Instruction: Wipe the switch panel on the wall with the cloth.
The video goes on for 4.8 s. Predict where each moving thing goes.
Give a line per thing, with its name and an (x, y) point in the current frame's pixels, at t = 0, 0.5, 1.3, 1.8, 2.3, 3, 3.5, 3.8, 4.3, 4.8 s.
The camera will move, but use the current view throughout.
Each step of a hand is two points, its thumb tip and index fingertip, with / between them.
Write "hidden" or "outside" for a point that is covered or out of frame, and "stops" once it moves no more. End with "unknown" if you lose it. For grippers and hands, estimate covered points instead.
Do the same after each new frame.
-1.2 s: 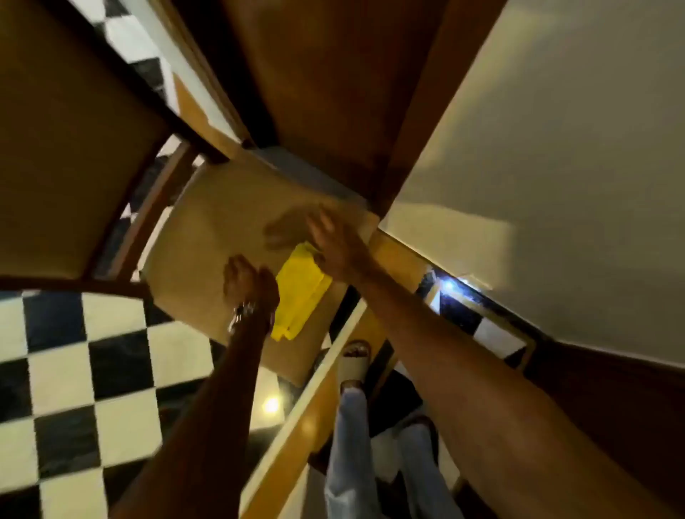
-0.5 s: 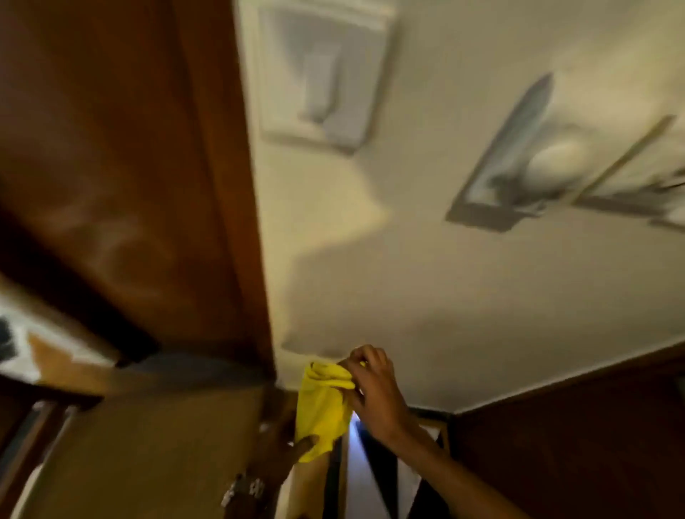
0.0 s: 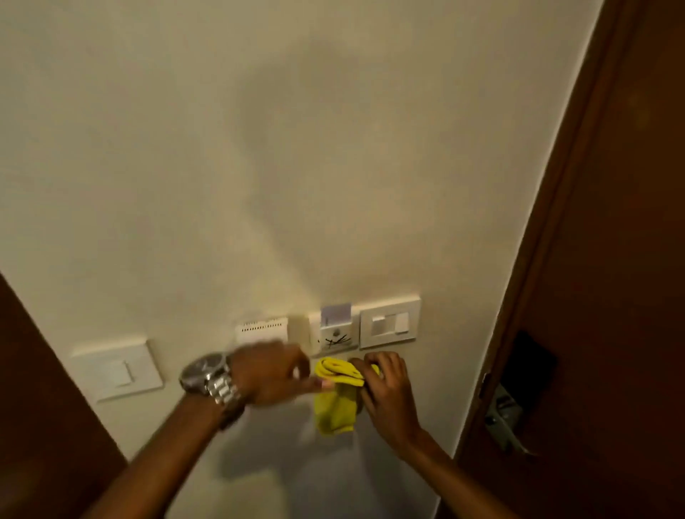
yellow cloth: (337, 396) (334, 381) (326, 369) (330, 363) (341, 362) (335, 354) (330, 364) (329, 363) (322, 359) (320, 353)
left hand: (334, 374)/(304, 378) (306, 165)/(297, 111) (304, 168)/(291, 111) stops
right hand: (360, 380)/(355, 361) (344, 347)/(342, 339) (311, 375)/(330, 345) (312, 373)/(338, 338) (327, 375)/(341, 348) (317, 365)/(334, 337) (317, 378)/(329, 347) (313, 378)/(325, 345) (313, 373)/(321, 347) (317, 360)/(323, 331)

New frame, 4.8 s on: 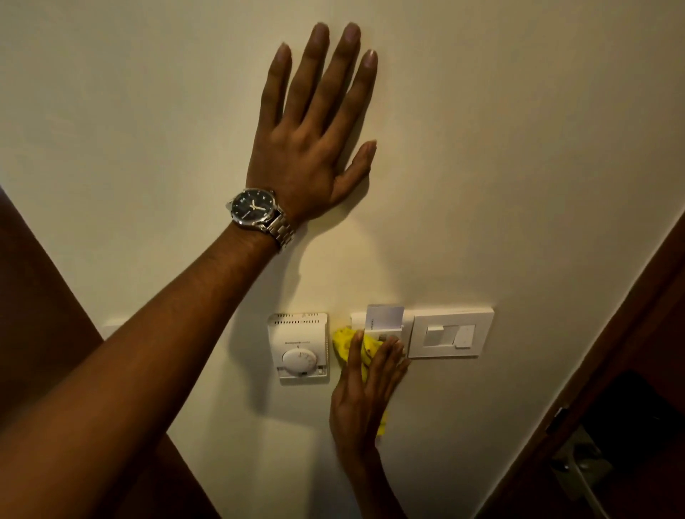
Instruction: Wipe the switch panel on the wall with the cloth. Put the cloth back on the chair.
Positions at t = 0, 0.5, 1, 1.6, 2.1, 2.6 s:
yellow cloth: (361, 356) (376, 355) (369, 348) (377, 366) (275, 507) outside
left hand: (368, 126)/(350, 45) (367, 125)/(352, 40) (365, 130)/(350, 50) (367, 135)/(351, 47) (223, 487)/(236, 452) outside
right hand: (356, 363)/(367, 331) (356, 359)/(383, 334) (361, 343)/(385, 317) (369, 362)/(384, 335) (309, 442)/(330, 403) outside

